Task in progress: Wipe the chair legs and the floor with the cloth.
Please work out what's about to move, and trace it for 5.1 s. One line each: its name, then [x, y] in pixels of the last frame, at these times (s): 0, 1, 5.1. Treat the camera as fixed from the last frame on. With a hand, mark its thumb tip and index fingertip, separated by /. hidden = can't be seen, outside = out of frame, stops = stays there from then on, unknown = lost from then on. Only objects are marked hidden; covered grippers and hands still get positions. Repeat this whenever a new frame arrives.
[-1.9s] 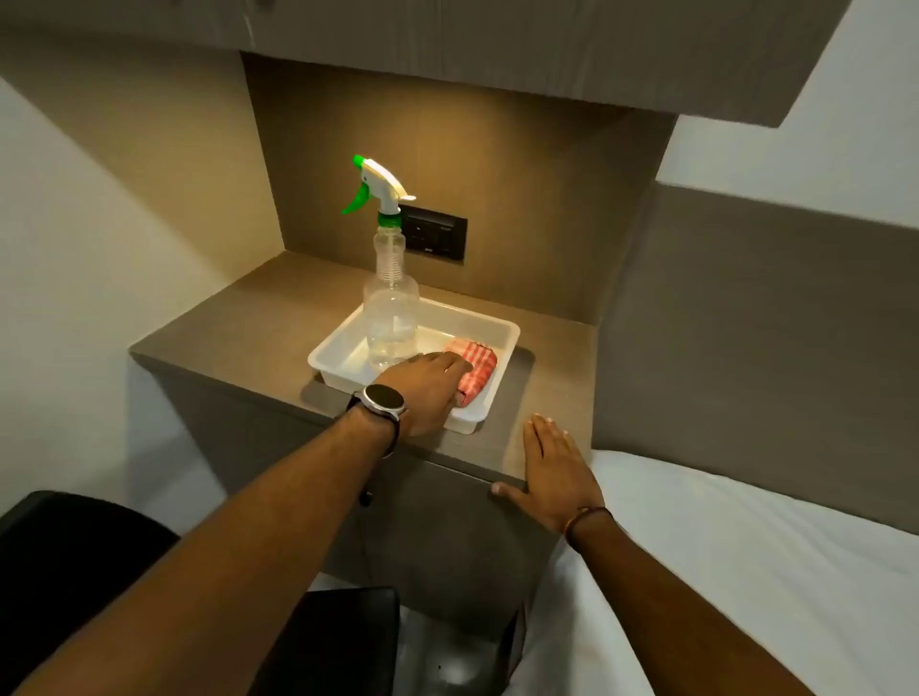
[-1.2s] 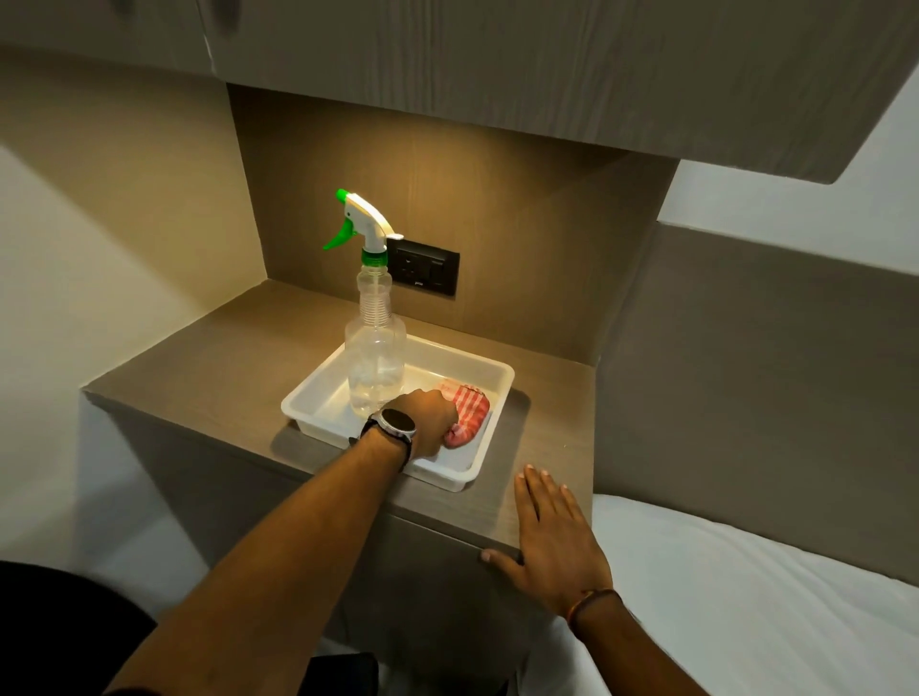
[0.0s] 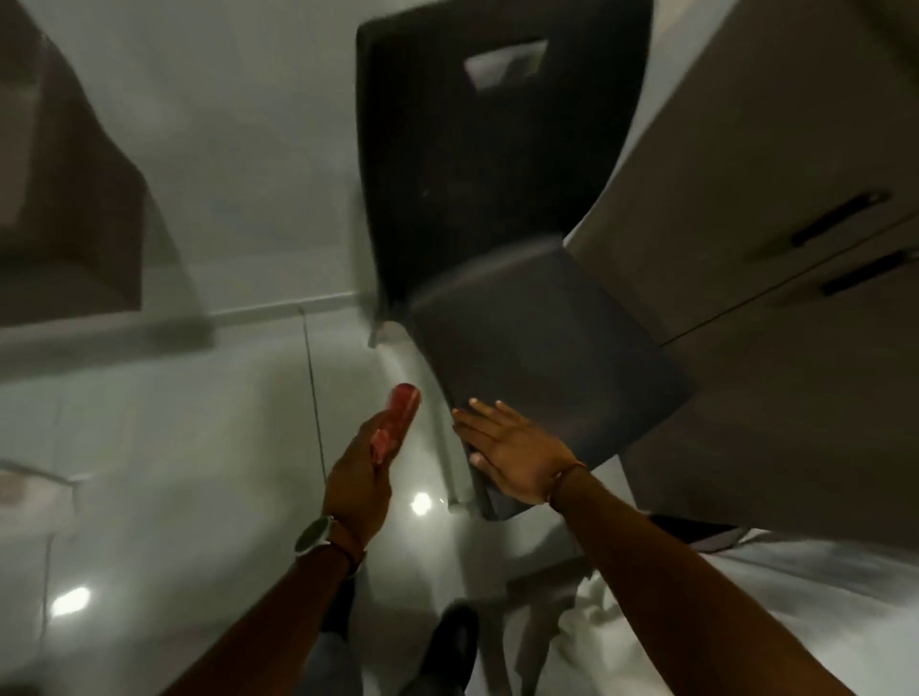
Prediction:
red and white checkered cloth: [395, 422] [467, 504] [357, 406]
left hand: [386, 432]/[406, 397] [476, 511]/[478, 486] [347, 394]/[360, 381]
right hand: [473, 450]/[455, 415] [462, 452]/[450, 421] [426, 378]/[410, 355]

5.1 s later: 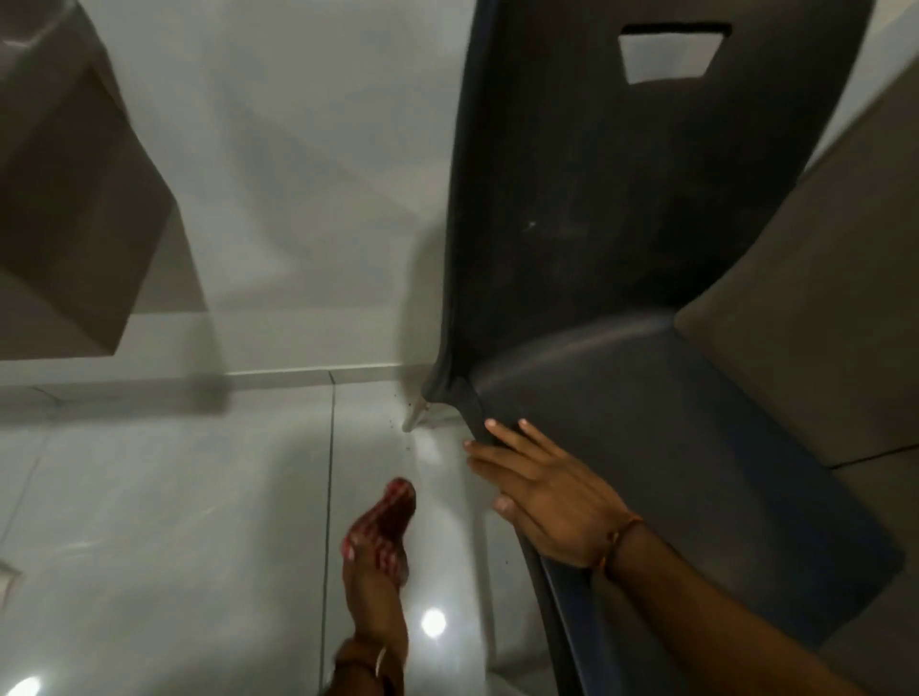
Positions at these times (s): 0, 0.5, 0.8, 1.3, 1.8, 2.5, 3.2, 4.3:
red and white checkered cloth: [385, 525] [422, 392] [430, 395] [420, 397] [414, 392] [425, 387] [423, 382] [403, 409]
left hand: [374, 505]/[394, 484] [415, 395]/[414, 379] [435, 395]/[442, 380] [424, 401]/[433, 387] [411, 389]/[430, 381] [417, 385]/[433, 381] [419, 385]/[436, 372] [412, 415]/[422, 398]
right hand: [494, 497]/[471, 457] [465, 443]/[451, 448] [465, 444]/[453, 451] [465, 439]/[448, 442] [465, 439]/[456, 445] stops

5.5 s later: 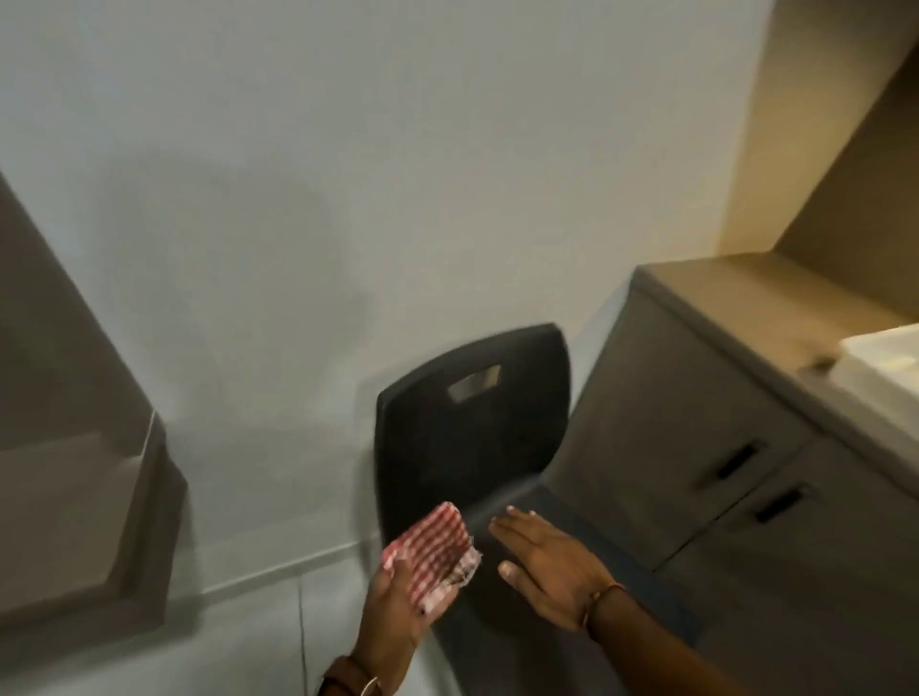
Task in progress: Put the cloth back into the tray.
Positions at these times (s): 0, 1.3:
red and white checkered cloth: [432, 557] outside
left hand: [414, 546]/[445, 529] outside
right hand: [502, 559]/[493, 516] outside

